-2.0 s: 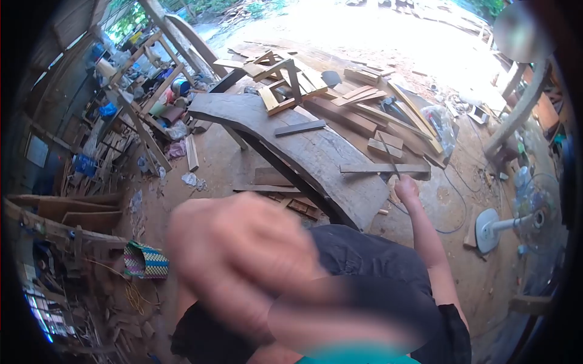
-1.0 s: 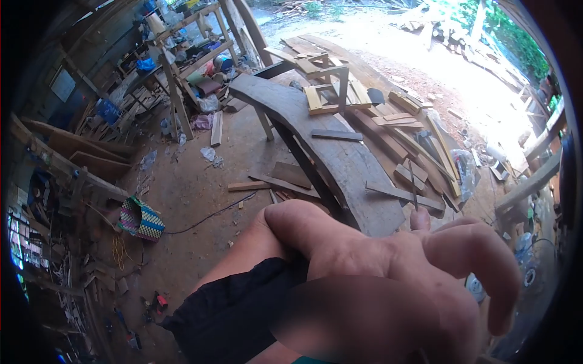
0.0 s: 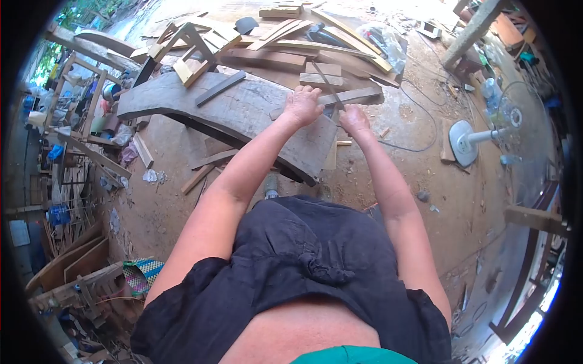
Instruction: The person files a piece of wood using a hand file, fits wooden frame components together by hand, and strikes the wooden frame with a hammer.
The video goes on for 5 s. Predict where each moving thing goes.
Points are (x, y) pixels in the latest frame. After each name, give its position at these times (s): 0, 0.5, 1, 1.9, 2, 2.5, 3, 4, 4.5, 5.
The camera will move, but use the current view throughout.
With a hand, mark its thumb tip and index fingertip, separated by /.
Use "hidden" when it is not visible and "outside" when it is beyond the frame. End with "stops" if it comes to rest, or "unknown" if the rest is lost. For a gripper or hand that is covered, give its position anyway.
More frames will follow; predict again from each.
long metal hand file: (331, 88) (343, 104) (328, 105) (340, 105) (330, 107) (328, 109) (332, 116) (332, 115) (338, 123) (339, 126)
flat wooden slat: (330, 99) (323, 107) (325, 110) (326, 110) (327, 110) (326, 111) (329, 110) (327, 107) stops
left hand: (323, 109)/(318, 96) (317, 116)/(313, 106) stops
right hand: (343, 112)/(344, 113) (350, 134)/(351, 143) (341, 134)/(347, 139) (347, 136)/(351, 139) (343, 137)/(347, 140) (340, 139)/(345, 141) (343, 145)/(348, 148) (344, 144)/(348, 147) (351, 152)/(354, 156) (350, 155)/(353, 159)

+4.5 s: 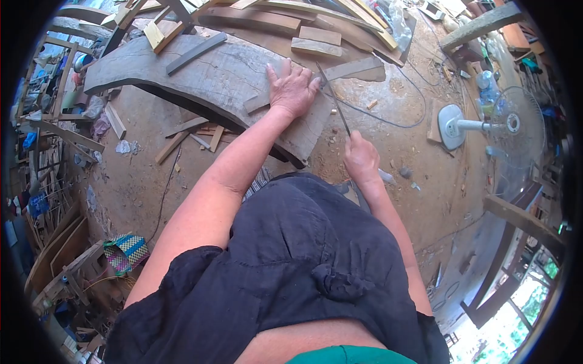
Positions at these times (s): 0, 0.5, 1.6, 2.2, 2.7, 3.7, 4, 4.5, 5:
long metal hand file: (336, 102) (337, 106) (331, 78) (328, 79) (328, 81) (324, 71) (334, 88) (338, 101) (331, 73)
right hand: (348, 137)/(350, 140) (347, 141)/(349, 145) (343, 111)/(345, 115) (340, 111)/(346, 117) (342, 116)/(346, 120) (340, 105)/(342, 109) (345, 119)/(348, 124) (346, 135)/(350, 140) (343, 109)/(349, 114)

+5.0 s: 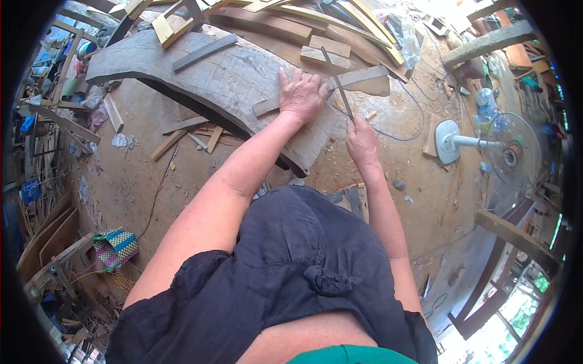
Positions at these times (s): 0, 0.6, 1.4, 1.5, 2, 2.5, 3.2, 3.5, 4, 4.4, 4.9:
long metal hand file: (340, 86) (337, 92) (335, 83) (338, 93) (338, 91) (334, 83) (346, 90) (341, 93) (340, 96) (339, 86) (348, 115)
right hand: (349, 122)/(353, 127) (348, 126)/(351, 130) (345, 118)/(348, 123) (347, 129)/(350, 134) (346, 125)/(349, 130) (344, 118)/(346, 122) (353, 125)/(357, 131) (347, 128)/(351, 133) (346, 131)/(350, 135) (351, 118)/(353, 121) (354, 150)/(358, 155)

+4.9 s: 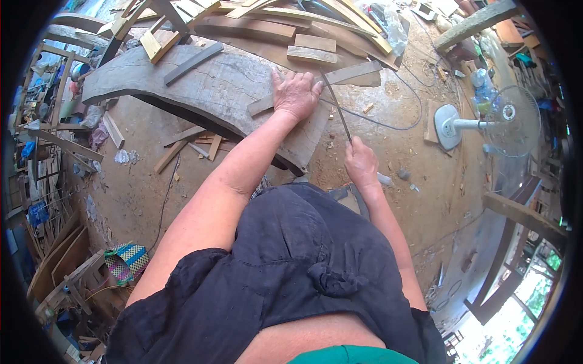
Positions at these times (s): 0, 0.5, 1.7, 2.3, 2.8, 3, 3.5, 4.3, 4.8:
long metal hand file: (339, 109) (340, 110) (341, 107) (348, 103) (333, 89) (328, 86) (323, 86) (323, 78) (333, 107)
left hand: (322, 86)/(309, 82) (322, 86)/(310, 83) (318, 95)/(311, 79) (316, 94)/(309, 88) (311, 94)/(308, 89) (311, 93)/(308, 89) (311, 92)/(308, 89) (314, 89)/(309, 89) (314, 86)/(308, 86)
right hand: (348, 143)/(353, 148) (349, 145)/(355, 149) (342, 148)/(344, 157) (347, 145)/(345, 154) (339, 130)/(345, 134) (335, 124)/(341, 128) (332, 123)/(337, 126) (332, 116)/(337, 120) (339, 143)/(343, 149)

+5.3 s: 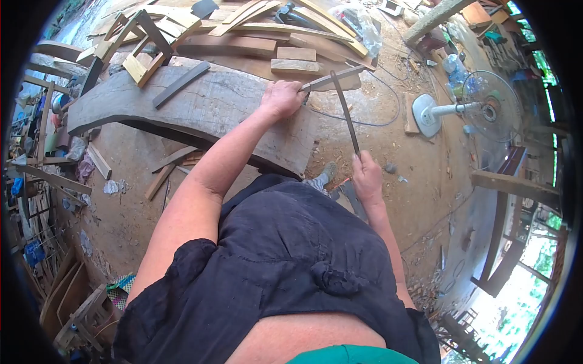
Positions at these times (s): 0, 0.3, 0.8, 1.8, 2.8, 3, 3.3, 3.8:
long metal hand file: (347, 114) (339, 114) (324, 100) (313, 97) (316, 96) stops
flat wooden slat: (305, 87) (313, 96) (310, 99) (309, 100) (312, 104) stops
right hand: (353, 158)/(357, 164) (347, 152)/(351, 159) (334, 136)/(338, 142) (325, 131)/(329, 134) (320, 128)/(325, 133) (322, 126)/(327, 130) (321, 127)/(325, 131) (319, 131)/(323, 136)

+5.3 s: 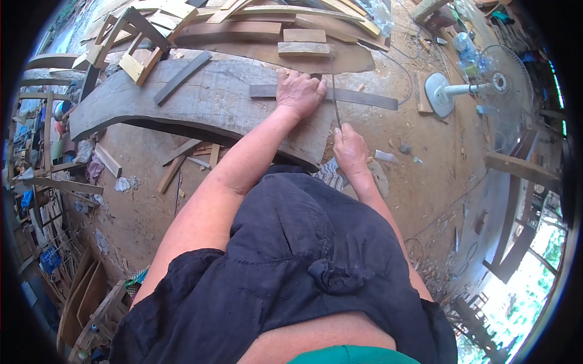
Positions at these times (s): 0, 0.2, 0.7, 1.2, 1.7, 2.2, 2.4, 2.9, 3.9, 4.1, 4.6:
long metal hand file: (334, 95) (334, 89) (334, 87) (336, 94) (344, 90) (336, 90) (338, 93) (338, 95) (338, 88) (342, 94) (342, 79)
right hand: (336, 129)/(340, 133) (336, 125)/(341, 130) (337, 126)/(341, 130) (340, 130)/(344, 134) (350, 132)/(354, 139) (341, 127)/(346, 133) (343, 130)/(348, 135) (341, 132)/(346, 138) (343, 122)/(345, 130) (350, 119)/(351, 129) (353, 121)/(354, 126)

